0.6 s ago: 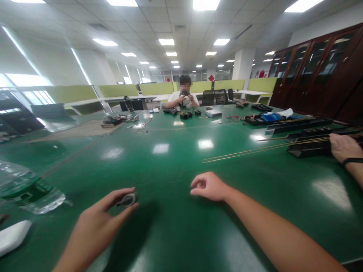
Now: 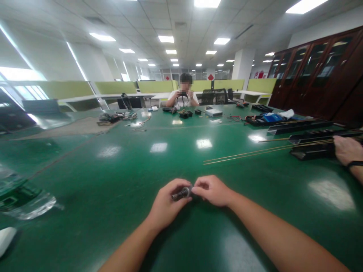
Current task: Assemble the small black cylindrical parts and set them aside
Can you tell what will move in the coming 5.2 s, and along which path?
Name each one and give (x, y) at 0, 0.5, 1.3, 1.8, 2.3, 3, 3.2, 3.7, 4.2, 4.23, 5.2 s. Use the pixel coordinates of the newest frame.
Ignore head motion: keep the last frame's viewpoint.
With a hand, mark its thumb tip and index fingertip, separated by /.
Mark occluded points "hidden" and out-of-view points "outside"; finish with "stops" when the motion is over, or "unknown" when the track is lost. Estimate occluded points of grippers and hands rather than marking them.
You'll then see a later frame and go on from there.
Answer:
black cylindrical part with metal collar: (183, 193) (184, 191) (179, 184) (184, 189) (186, 191) (187, 193) stops
left hand: (189, 197)/(190, 188) (192, 198)/(190, 186) (184, 188)/(183, 180) (185, 193)/(187, 184) (187, 194)/(188, 189) (191, 197)/(191, 190) stops
right hand: (192, 191)/(195, 194) (192, 190)/(196, 195) (193, 188)/(194, 189) (194, 195)/(193, 188) (195, 197)/(192, 188) stops

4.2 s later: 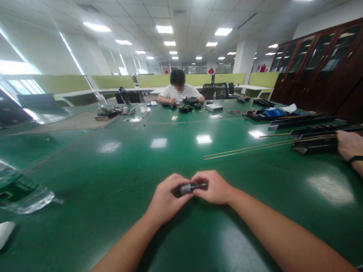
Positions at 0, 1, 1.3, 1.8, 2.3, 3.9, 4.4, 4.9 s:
right hand: (195, 192)/(192, 187) (196, 192)/(193, 189) (195, 192)/(193, 189) (195, 191)/(193, 189) (194, 191)/(194, 188) (195, 181)/(195, 178) (194, 182)/(194, 179) (192, 189)/(192, 185)

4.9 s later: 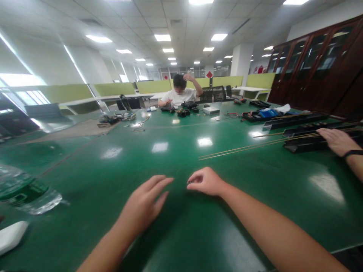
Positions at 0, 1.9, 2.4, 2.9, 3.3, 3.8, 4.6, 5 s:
black cylindrical part with metal collar: hidden hidden hidden (116, 189) (173, 176) (179, 179) (179, 180) (182, 182)
right hand: (188, 188)/(188, 185) (187, 196)/(187, 189) (187, 197)/(187, 189) (188, 192)/(189, 188) (189, 187)/(191, 184) stops

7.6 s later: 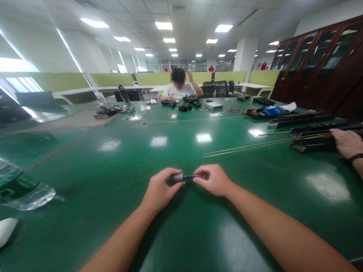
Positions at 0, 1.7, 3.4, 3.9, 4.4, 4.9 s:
black cylindrical part with metal collar: hidden hidden hidden hidden (115, 175) (180, 177)
right hand: (195, 180)/(193, 178) (194, 179)/(195, 179) (190, 187)/(193, 186) (191, 187)/(193, 186) (193, 184)/(194, 186) (192, 188)/(192, 179)

